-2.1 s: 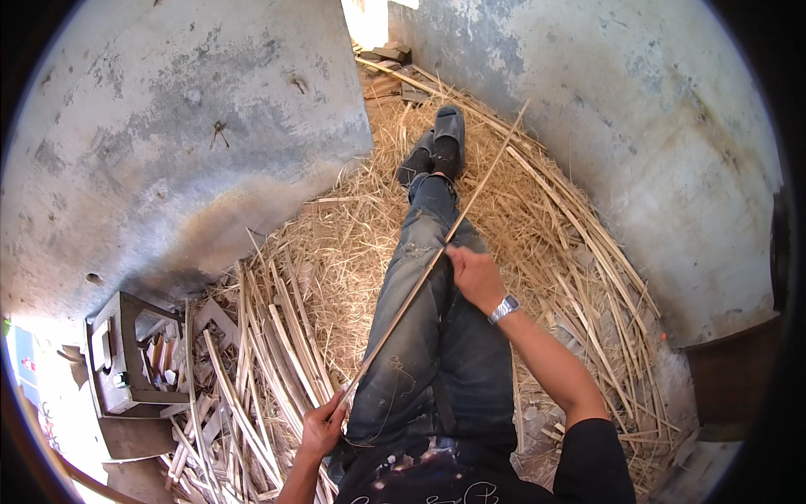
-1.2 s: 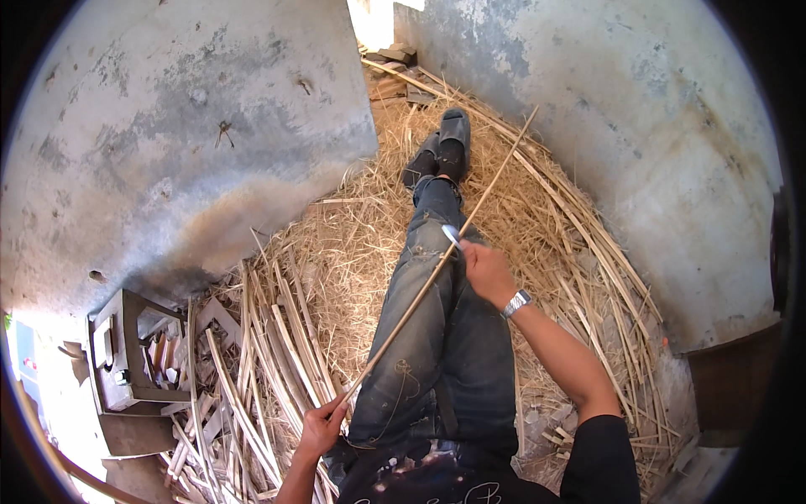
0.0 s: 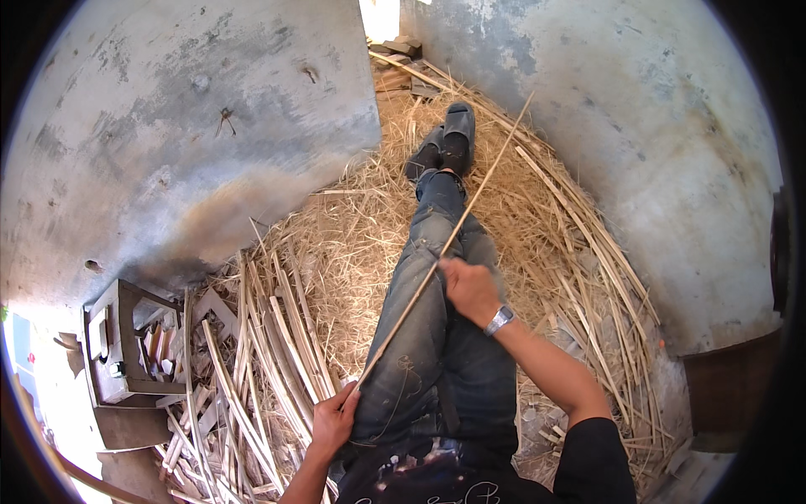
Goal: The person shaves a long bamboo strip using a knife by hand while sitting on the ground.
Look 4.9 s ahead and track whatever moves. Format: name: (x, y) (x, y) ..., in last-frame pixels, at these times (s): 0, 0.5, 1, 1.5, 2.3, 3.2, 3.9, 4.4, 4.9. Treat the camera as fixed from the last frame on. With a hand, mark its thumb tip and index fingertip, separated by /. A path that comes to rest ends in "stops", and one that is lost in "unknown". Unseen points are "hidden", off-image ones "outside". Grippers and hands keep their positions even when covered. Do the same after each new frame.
long bamboo strip: (450, 242) (453, 234) (450, 230) (451, 229) (449, 231) (449, 225) (451, 228) (455, 233) (450, 227)
small knife with pink handle: (443, 262) (455, 236) (420, 282) (406, 302) (419, 285) (376, 375) (422, 262) (400, 309) (420, 280)
left hand: (357, 394)/(352, 385) (370, 376)/(366, 370) (368, 367)/(367, 392) (363, 367)/(365, 397) (364, 365)/(368, 398) (378, 369)/(381, 373) (373, 362)/(375, 394) stops
right hand: (440, 270)/(447, 279) (452, 253)/(458, 265) (433, 283)/(444, 294) (422, 302)/(433, 309) (416, 302)/(426, 316) (390, 376)/(396, 371) (435, 273)/(429, 249) (415, 318)/(404, 303) (430, 294)/(423, 277)

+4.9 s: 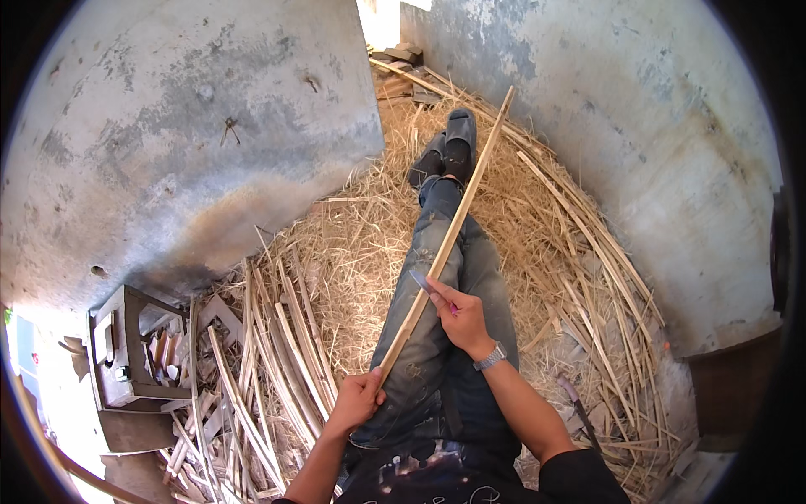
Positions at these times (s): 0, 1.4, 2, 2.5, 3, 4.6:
long bamboo strip: (453, 232) (458, 233) (459, 233) (458, 233) (461, 234) (449, 247)
small knife with pink handle: (424, 285) (418, 298) (415, 332) (437, 259) (414, 318) (452, 244)
left hand: (380, 367)/(382, 399) (393, 370)/(390, 372) (385, 370)/(384, 400) (390, 368)/(391, 389) (389, 367)/(390, 393) (359, 387)/(359, 420)
right hand: (434, 298)/(427, 282) (435, 306)/(425, 287) (430, 329)/(417, 321) (452, 268)/(445, 250) (429, 330)/(422, 313) (462, 256)/(457, 236)

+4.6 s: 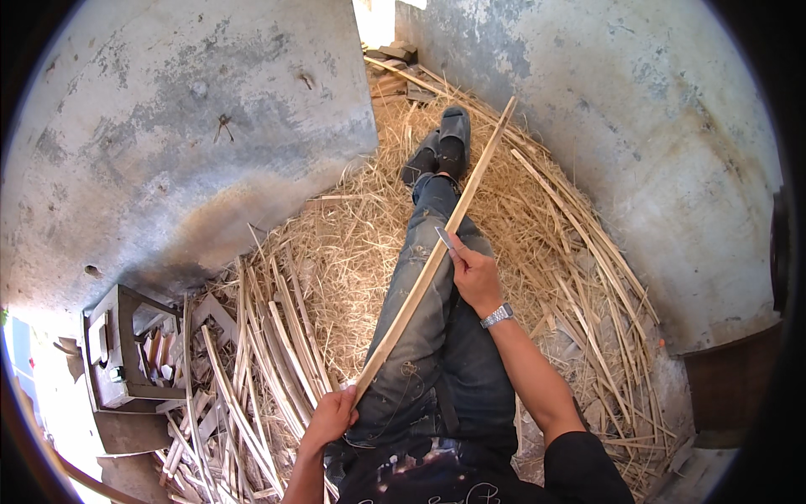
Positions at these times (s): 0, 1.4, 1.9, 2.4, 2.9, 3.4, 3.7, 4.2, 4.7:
small knife with pink handle: (446, 241) (423, 268) (406, 330) (437, 263) (441, 260) (399, 332) (450, 232) (422, 289) (400, 354)
left hand: (354, 386)/(354, 419) (360, 383)/(361, 414) (362, 381)/(362, 415) (367, 386)/(366, 406) (370, 384)/(370, 393) (359, 378)/(359, 401) (355, 384)/(358, 404) (361, 380)/(362, 400) (368, 380)/(373, 403)
right hand: (455, 254)/(451, 233) (436, 280)/(428, 259) (417, 340)/(407, 316) (446, 277)/(444, 255) (445, 268)/(438, 248) (418, 340)/(403, 321) (459, 245)/(452, 224) (433, 300)/(425, 279) (415, 356)/(403, 334)

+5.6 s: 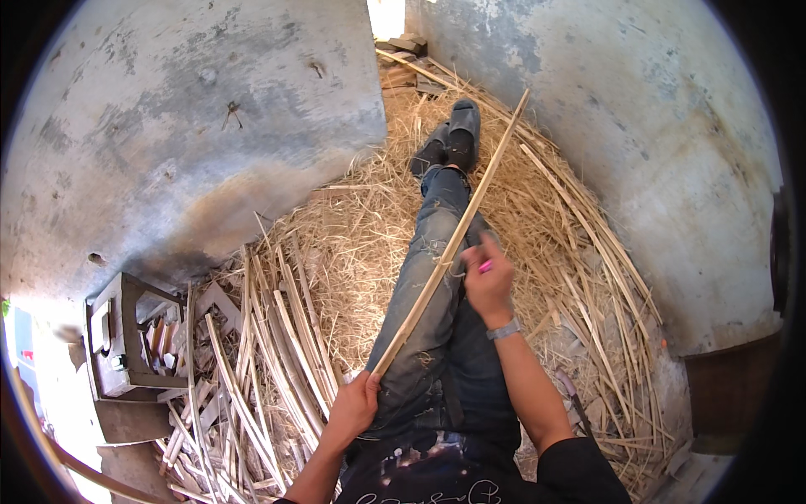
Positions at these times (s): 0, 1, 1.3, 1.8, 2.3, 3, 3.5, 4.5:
long bamboo strip: (458, 234) (459, 234) (459, 234) (456, 236) (459, 233) (466, 253) (457, 247) (467, 235)
small knife with pink handle: (482, 258) (408, 325) (407, 321) (410, 327) (420, 286) (477, 236) (484, 213) (504, 194)
left hand: (377, 375)/(375, 384) (377, 373)/(375, 381) (376, 372)/(375, 385) (382, 375)/(376, 382) (382, 371)/(381, 385) (353, 396)/(352, 373) (343, 401)/(340, 394) (357, 386)/(354, 381)
right hand: (468, 253)/(481, 230) (427, 342)/(406, 319) (424, 338)/(408, 314) (429, 341)/(407, 319) (433, 306)/(425, 284) (480, 251)/(479, 229) (490, 224)/(489, 203) (504, 208)/(505, 190)

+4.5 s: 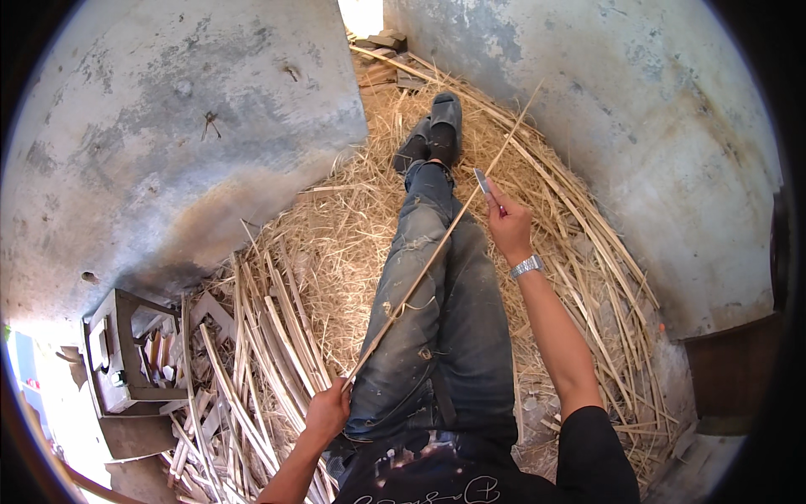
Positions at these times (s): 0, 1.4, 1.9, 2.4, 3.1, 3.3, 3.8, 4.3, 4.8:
long bamboo strip: (450, 231) (439, 232) (443, 229) (444, 227) (445, 227) (440, 226) (443, 228) (435, 257) (433, 255)
small knife with pink handle: (485, 186) (385, 308) (399, 293) (425, 264) (405, 295) (425, 252) (388, 318) (475, 205) (405, 264)
left hand: (350, 388)/(346, 384) (356, 387)/(351, 386) (362, 385)/(357, 385) (367, 377)/(362, 379) (367, 377)/(362, 381) (362, 375)/(361, 388) (366, 374)/(363, 389) (315, 411)/(304, 412) (314, 405)/(302, 404)
right hand: (486, 201)/(485, 182) (415, 314)/(389, 295) (422, 304)/(403, 284) (437, 284)/(425, 267) (412, 310)/(407, 283) (432, 265)/(429, 245) (403, 328)/(388, 309) (479, 218)/(475, 197) (425, 276)/(410, 256)

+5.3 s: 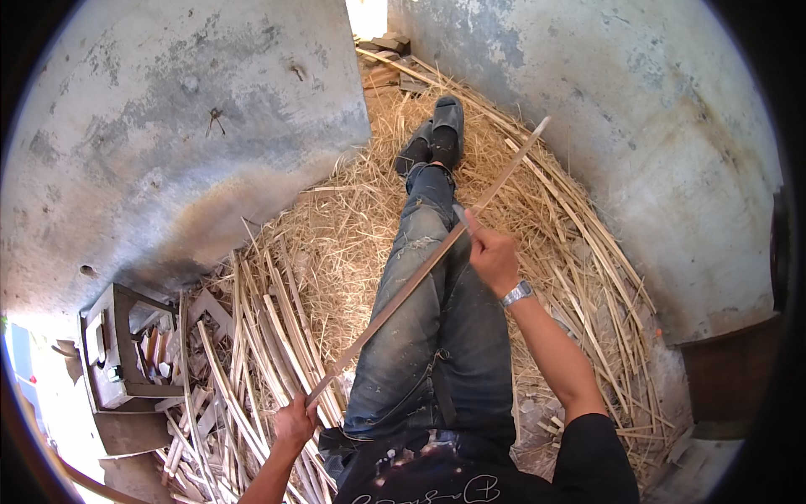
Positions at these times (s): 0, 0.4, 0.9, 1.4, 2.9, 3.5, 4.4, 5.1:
long bamboo strip: (436, 256) (435, 255) (437, 251) (433, 251) (442, 233) (440, 235) (448, 219) (450, 214)
small knife with pink handle: (462, 218) (452, 222) (460, 217) (455, 229) (442, 250) (460, 233) (429, 261) (406, 294)
left hand: (315, 405)/(303, 402) (315, 403)/(302, 400) (319, 402)/(305, 401) (320, 405)/(308, 405) (333, 393)/(322, 397) (346, 382)/(334, 387) (366, 353)/(357, 365) (374, 344)/(370, 360)
right hand: (479, 232)/(471, 207) (473, 235)/(462, 208) (473, 240)/(462, 215) (475, 242)/(462, 220) (451, 274)/(439, 252) (459, 257)/(451, 232) (431, 296)/(415, 275) (423, 300)/(415, 276)

